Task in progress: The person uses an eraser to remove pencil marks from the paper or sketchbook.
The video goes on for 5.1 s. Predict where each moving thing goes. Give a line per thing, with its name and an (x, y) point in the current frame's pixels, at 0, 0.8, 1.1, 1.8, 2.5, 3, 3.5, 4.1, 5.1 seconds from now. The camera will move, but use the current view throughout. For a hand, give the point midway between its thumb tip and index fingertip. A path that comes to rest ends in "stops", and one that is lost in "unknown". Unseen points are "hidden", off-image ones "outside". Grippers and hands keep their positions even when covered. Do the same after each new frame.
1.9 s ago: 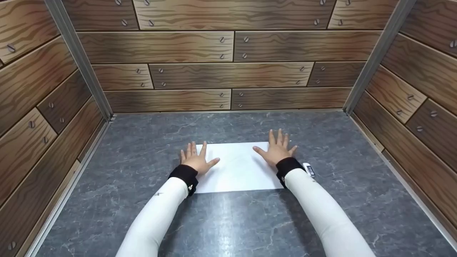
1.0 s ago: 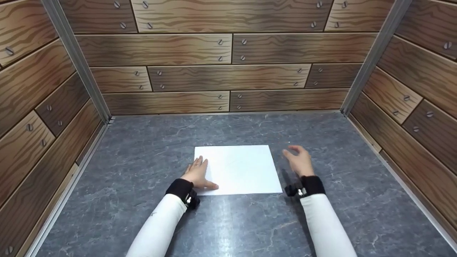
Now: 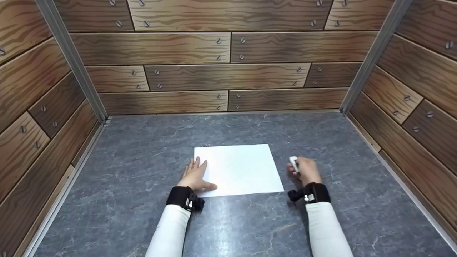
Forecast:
white eraser with dark sleeve: (295, 164) (242, 179) (239, 180) (247, 175) (240, 178) (241, 176) stops
right hand: (296, 165) (247, 183) (245, 183) (251, 178) (245, 180) (247, 180) stops

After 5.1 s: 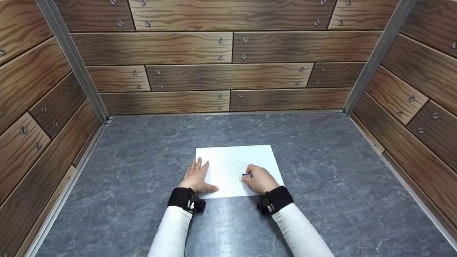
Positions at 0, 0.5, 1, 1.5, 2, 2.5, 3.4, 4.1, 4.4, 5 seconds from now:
white eraser with dark sleeve: (246, 176) (246, 176) (245, 177) (246, 176) (246, 176) (243, 177) (255, 170) (253, 171) (259, 166) (259, 168)
right hand: (251, 179) (252, 179) (249, 180) (251, 179) (251, 178) (249, 179) (260, 174) (258, 175) (262, 171) (262, 172)

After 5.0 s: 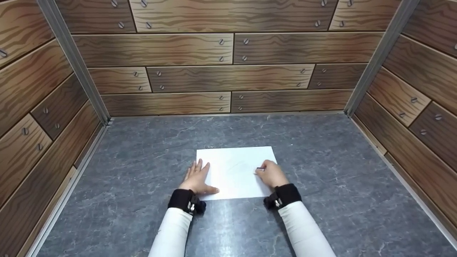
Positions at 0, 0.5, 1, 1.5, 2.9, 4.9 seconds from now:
white eraser with dark sleeve: (260, 169) (238, 180) (247, 173) (248, 173) (235, 182) (238, 181)
right hand: (263, 174) (245, 182) (252, 177) (251, 178) (241, 184) (246, 182)

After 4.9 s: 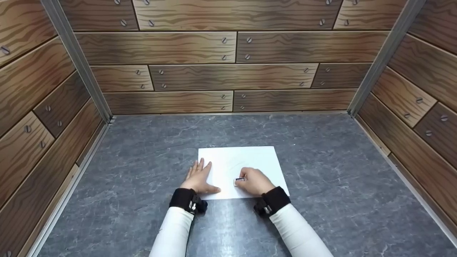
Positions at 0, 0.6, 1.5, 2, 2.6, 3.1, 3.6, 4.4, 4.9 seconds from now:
white eraser with dark sleeve: (239, 181) (242, 179) (247, 174) (248, 173) (246, 174) (248, 173) (250, 170) (246, 173) hidden
right hand: (247, 182) (248, 182) (253, 178) stops

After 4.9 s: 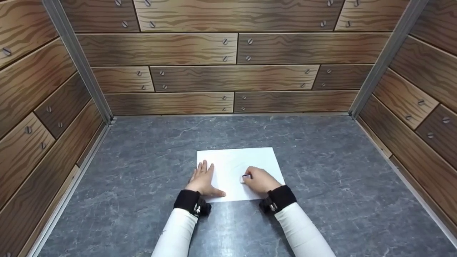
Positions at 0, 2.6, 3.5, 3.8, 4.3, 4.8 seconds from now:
white eraser with dark sleeve: hidden (245, 179) (248, 177) (253, 174) (249, 174) (246, 175)

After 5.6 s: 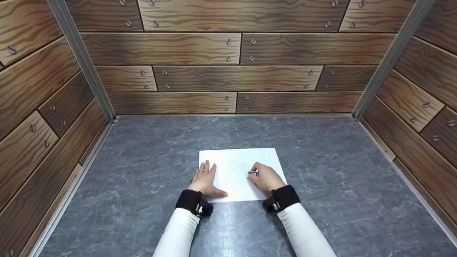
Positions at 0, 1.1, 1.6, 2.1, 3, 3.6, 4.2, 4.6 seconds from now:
white eraser with dark sleeve: (252, 174) (250, 175) (252, 175) (256, 173) (266, 169) (265, 170) (266, 169) (262, 170)
right hand: (258, 176) (257, 177) (258, 179) (262, 175) (268, 173) stops

